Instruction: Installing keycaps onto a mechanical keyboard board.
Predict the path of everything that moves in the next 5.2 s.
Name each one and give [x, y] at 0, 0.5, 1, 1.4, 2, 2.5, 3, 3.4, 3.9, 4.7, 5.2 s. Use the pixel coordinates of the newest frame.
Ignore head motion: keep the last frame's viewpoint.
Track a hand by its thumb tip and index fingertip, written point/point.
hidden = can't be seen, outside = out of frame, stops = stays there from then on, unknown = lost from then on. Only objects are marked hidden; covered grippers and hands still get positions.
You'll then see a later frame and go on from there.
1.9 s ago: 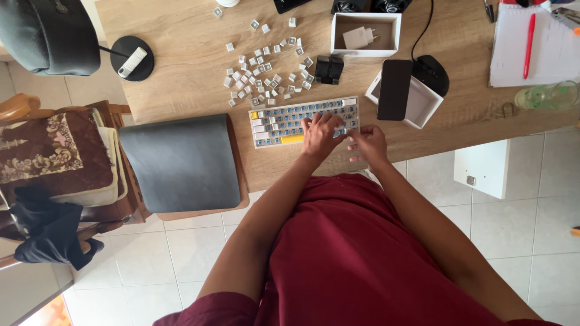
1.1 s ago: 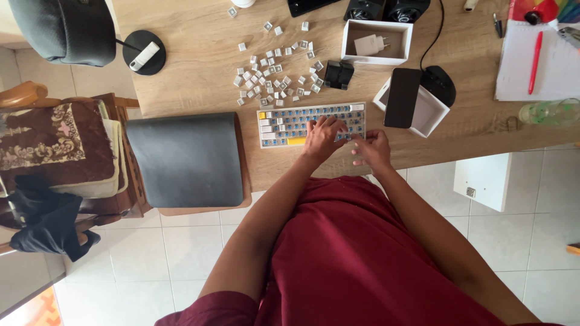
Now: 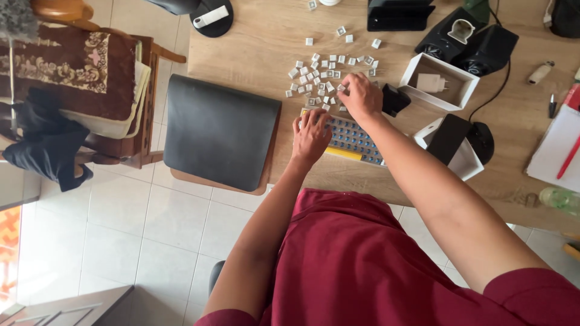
white keycap: [342, 88] [367, 109] [404, 151] [399, 155] [395, 155] [397, 155] [396, 155] [395, 158] stops
left hand: [329, 130]/[329, 118] [358, 125]/[358, 115] [393, 148]/[398, 142] [389, 154]/[392, 150] stops
right hand: [339, 91]/[346, 85] [365, 114]/[371, 105] [404, 156]/[409, 148] [401, 160]/[405, 153] [398, 157]/[400, 153] [398, 156]/[401, 155] [393, 154]/[398, 155] [395, 156]/[396, 155] [401, 158]/[401, 158] [396, 159]/[399, 164] [395, 155]/[400, 163]

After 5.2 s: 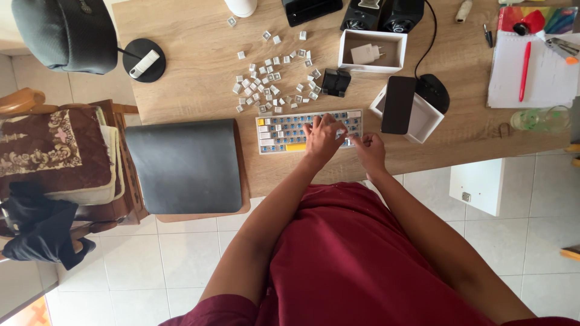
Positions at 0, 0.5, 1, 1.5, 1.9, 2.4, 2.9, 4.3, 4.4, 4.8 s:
white keycap: hidden hidden hidden hidden hidden hidden hidden [242, 91] [242, 90] [247, 114]
white keycap: hidden hidden [268, 102] [266, 106] [264, 106] [263, 106] [261, 106] [250, 113] [250, 113] hidden
left hand: [347, 137]/[344, 134] [293, 122]/[294, 117] [256, 130]/[248, 123] [255, 130]/[249, 127] [256, 130]/[251, 128] [257, 130]/[251, 129] [256, 130]/[251, 130] [256, 137]/[254, 138] [253, 141]/[252, 139] [249, 145]/[251, 138]
right hand: [351, 136]/[360, 142] [328, 130]/[336, 132] [269, 107]/[269, 98] [266, 109]/[267, 103] [266, 111]/[264, 102] [264, 109]/[267, 103] [258, 109]/[264, 101] [243, 93]/[246, 86] [243, 93]/[245, 85] [247, 110]/[251, 109]

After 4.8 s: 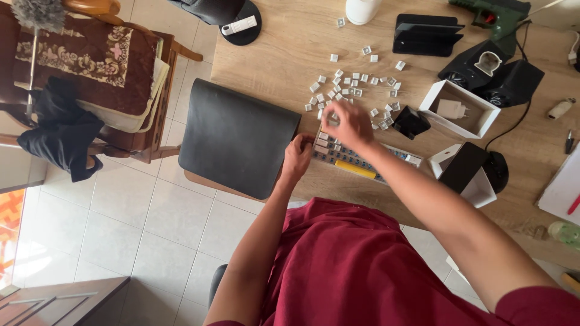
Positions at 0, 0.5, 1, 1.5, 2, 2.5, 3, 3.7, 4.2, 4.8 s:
white keycap: [323, 116] [318, 156] stops
left hand: [307, 144]/[311, 138] [312, 152]/[313, 141] stops
right hand: [324, 112]/[329, 114] [320, 163]/[324, 155] [320, 160]/[324, 155] [322, 162]/[329, 157] [322, 159]/[337, 151] [320, 156]/[337, 149] [321, 153]/[335, 145] [320, 154]/[337, 146] [320, 153]/[336, 146] [324, 100]/[318, 92]

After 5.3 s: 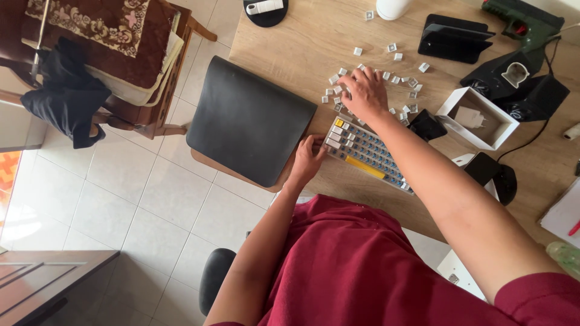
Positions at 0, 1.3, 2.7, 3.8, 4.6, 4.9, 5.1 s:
white keycap: [345, 93] [340, 151] stops
left hand: [327, 147]/[323, 139] [332, 146]/[325, 136] [334, 150]/[324, 137] [337, 140]/[326, 135] [333, 140]/[327, 135] stops
right hand: [346, 92]/[344, 82] [342, 157]/[346, 151] [340, 155]/[347, 153] [341, 152]/[357, 145] [339, 149]/[360, 142] [340, 148]/[361, 141] [339, 149]/[365, 142]

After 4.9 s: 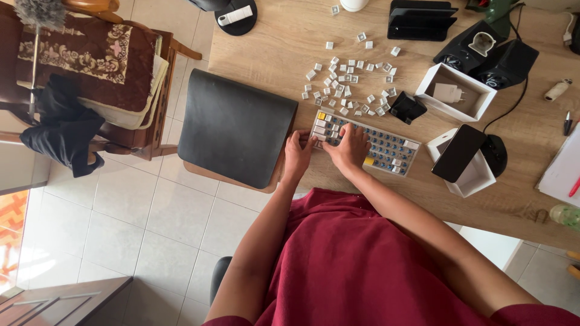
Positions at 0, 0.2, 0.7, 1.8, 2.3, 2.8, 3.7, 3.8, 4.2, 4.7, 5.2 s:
left hand: [315, 137]/[310, 134] [315, 137]/[309, 134] [306, 141]/[305, 136] [315, 149]/[305, 145] [313, 148]/[305, 146] [312, 147]/[305, 146] [311, 138]/[304, 140] [311, 135]/[305, 135] [313, 122]/[311, 118] [298, 130]/[306, 129] [298, 132]/[304, 130]
right hand: [324, 144]/[343, 134] [324, 145]/[347, 134] [322, 145]/[342, 134] [321, 152]/[329, 144] [323, 153]/[329, 144] [323, 150]/[329, 146] [344, 129]/[348, 129] [347, 121]/[351, 122] [341, 99]/[341, 96] [326, 101]/[329, 91] [324, 100]/[329, 95]

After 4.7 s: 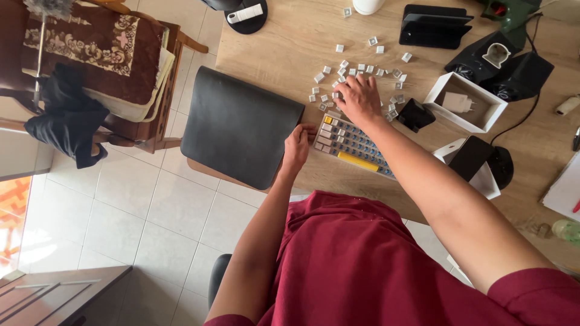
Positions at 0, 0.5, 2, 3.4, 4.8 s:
white keycap: [336, 95] [336, 97] [337, 132] [402, 151] [414, 174]
left hand: [306, 128]/[313, 127] [305, 131]/[311, 129] [314, 131]/[314, 126] [394, 150]/[394, 147] [368, 138]/[373, 135]
right hand: [335, 100]/[338, 90] [334, 99]/[339, 94] [338, 136]/[340, 128] [402, 160]/[409, 150] [412, 183]/[416, 172]

